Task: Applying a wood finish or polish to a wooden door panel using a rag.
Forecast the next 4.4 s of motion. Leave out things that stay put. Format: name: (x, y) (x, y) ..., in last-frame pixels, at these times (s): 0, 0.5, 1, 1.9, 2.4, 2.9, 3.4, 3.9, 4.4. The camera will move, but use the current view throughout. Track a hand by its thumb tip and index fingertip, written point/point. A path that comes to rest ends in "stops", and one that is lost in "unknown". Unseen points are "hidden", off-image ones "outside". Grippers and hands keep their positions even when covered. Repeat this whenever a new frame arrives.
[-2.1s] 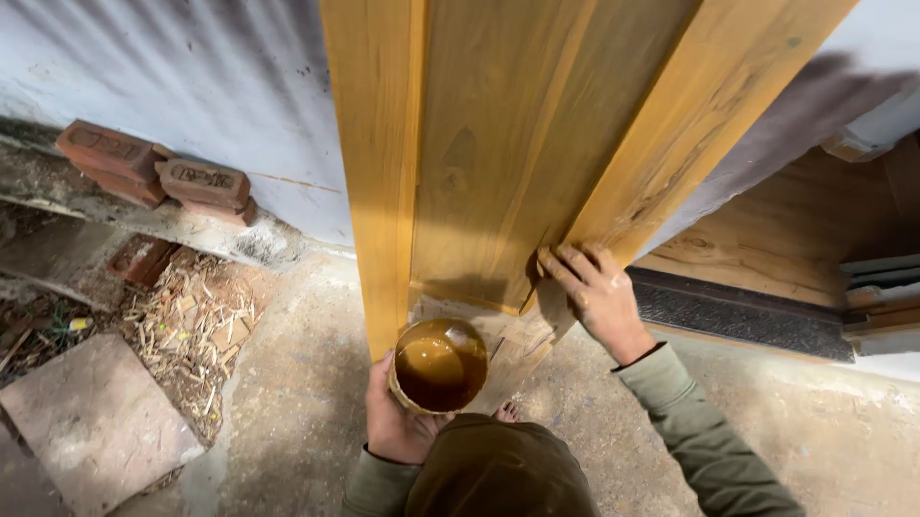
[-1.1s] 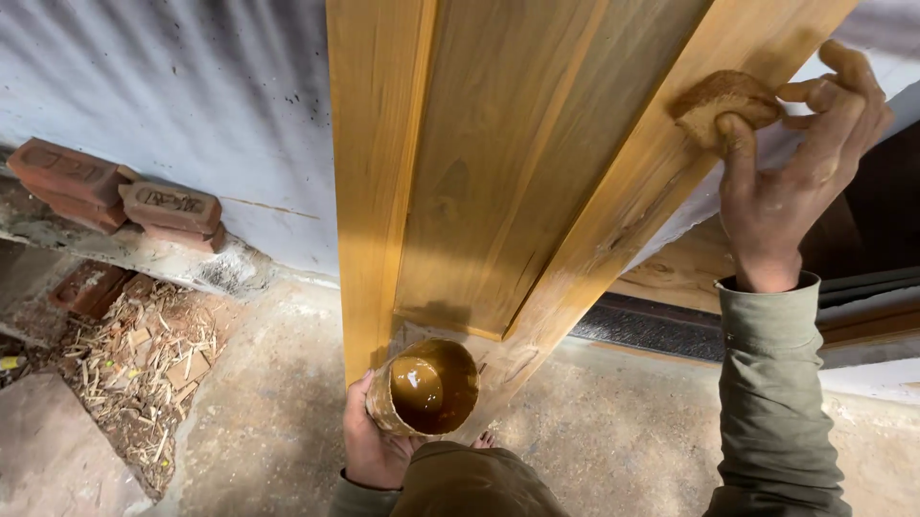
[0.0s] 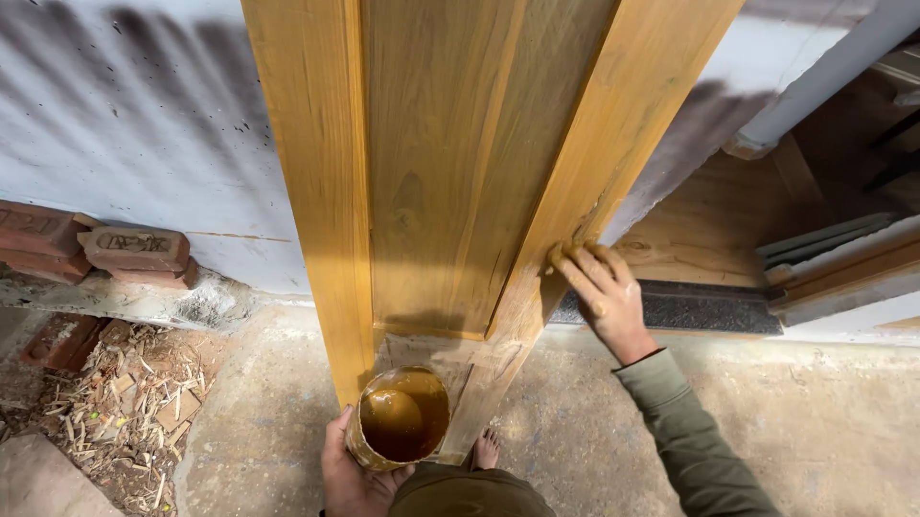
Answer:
stained cup of wood polish: (398, 419) (379, 437) (360, 434) (354, 443) (345, 433) (349, 445) (388, 451) (396, 506) (405, 514)
polish-soaked rag: (563, 258) (616, 223) (584, 253) (511, 330) (520, 314) (529, 298) (527, 301) (564, 270) (614, 227)
left hand: (345, 406)/(388, 398) (328, 426)/(372, 415) (311, 436)/(355, 420) (308, 444)/(363, 425) (301, 438)/(351, 420) (295, 441)/(342, 427) (340, 463)/(383, 440) outside/(393, 491) outside/(397, 501)
right hand: (588, 259)/(563, 249) (625, 222)/(617, 209) (602, 261)/(586, 242) (533, 342)/(508, 323) (721, 41)/(724, 18) (540, 308)/(528, 293) (540, 307)/(525, 295) (657, 196)/(639, 182) (630, 239)/(616, 228)

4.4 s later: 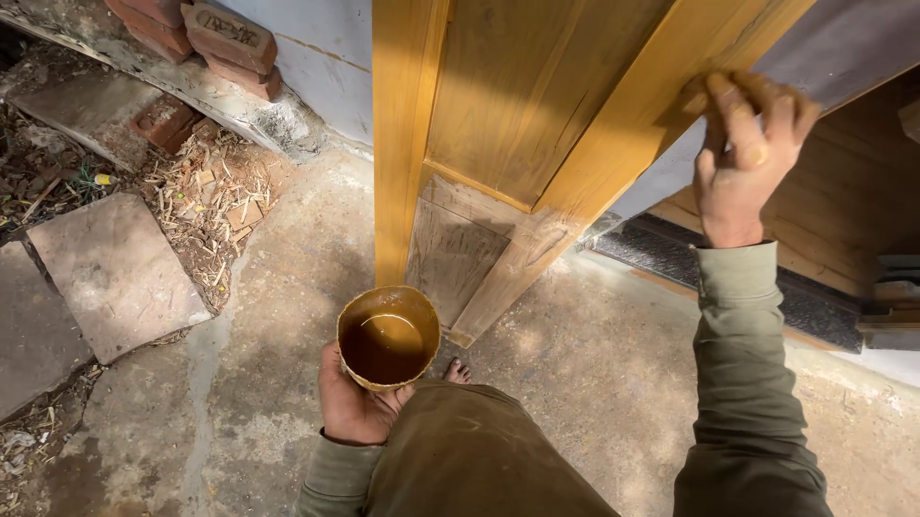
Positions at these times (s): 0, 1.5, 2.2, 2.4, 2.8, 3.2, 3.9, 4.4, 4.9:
stained cup of wood polish: (388, 339) (407, 362) (420, 400) (444, 371) (446, 329) (430, 307) (381, 293) (360, 295) (355, 292)
polish-soaked rag: (704, 95) (571, 205) (529, 297) (558, 295) (513, 300) (460, 305) (587, 180) (703, 67) outside
left hand: (340, 336)/(385, 328) (354, 352)/(397, 339) (360, 367)/(398, 356) (377, 341)/(411, 330) (390, 295)/(412, 291) (374, 269)/(400, 272) (329, 267)/(367, 268) (312, 276)/(353, 277) (304, 280)/(346, 281)
right hand: (719, 117)/(707, 91) (580, 217)/(570, 195) (537, 296)/(526, 285) (548, 302)/(563, 274) (469, 362)/(462, 350) (463, 327)/(454, 290) outside (703, 86)/(701, 36) outside

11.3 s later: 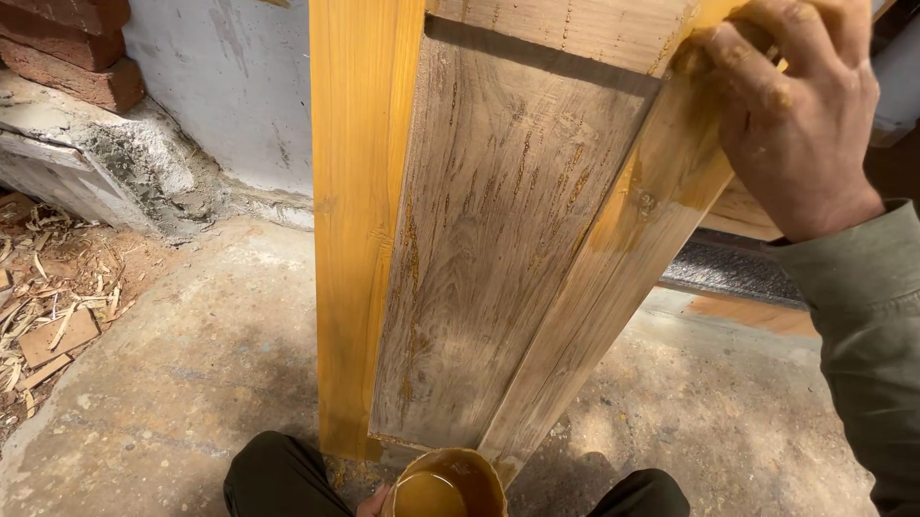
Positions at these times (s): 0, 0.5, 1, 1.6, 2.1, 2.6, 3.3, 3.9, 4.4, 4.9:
stained cup of wood polish: hidden (426, 480) (418, 476) (411, 479) (405, 484) (407, 487) (476, 438) (479, 441) (491, 433) (499, 439)
polish-soaked rag: (700, 55) (700, 27) outside (672, 13) (568, 279) hidden hidden (500, 438) (512, 420) (500, 429)

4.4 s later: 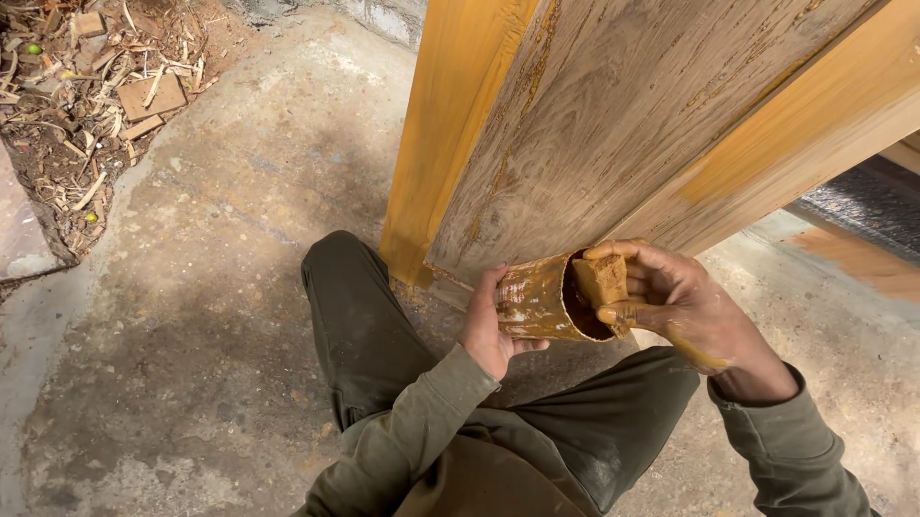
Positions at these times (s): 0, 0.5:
right hand: (615, 316)/(594, 257) (606, 296)/(588, 271)

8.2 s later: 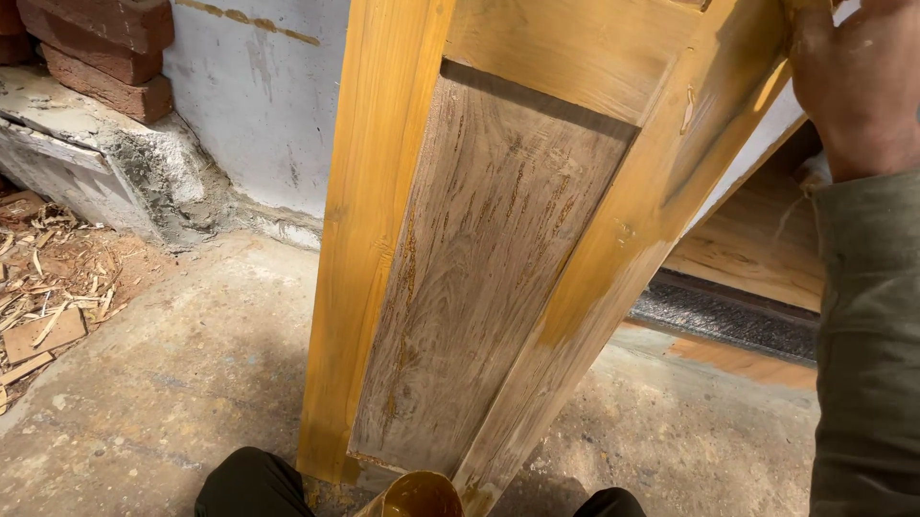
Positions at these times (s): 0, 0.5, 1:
right hand: (812, 24)/(806, 8) (594, 341)/(573, 325) (812, 154)/(794, 149)

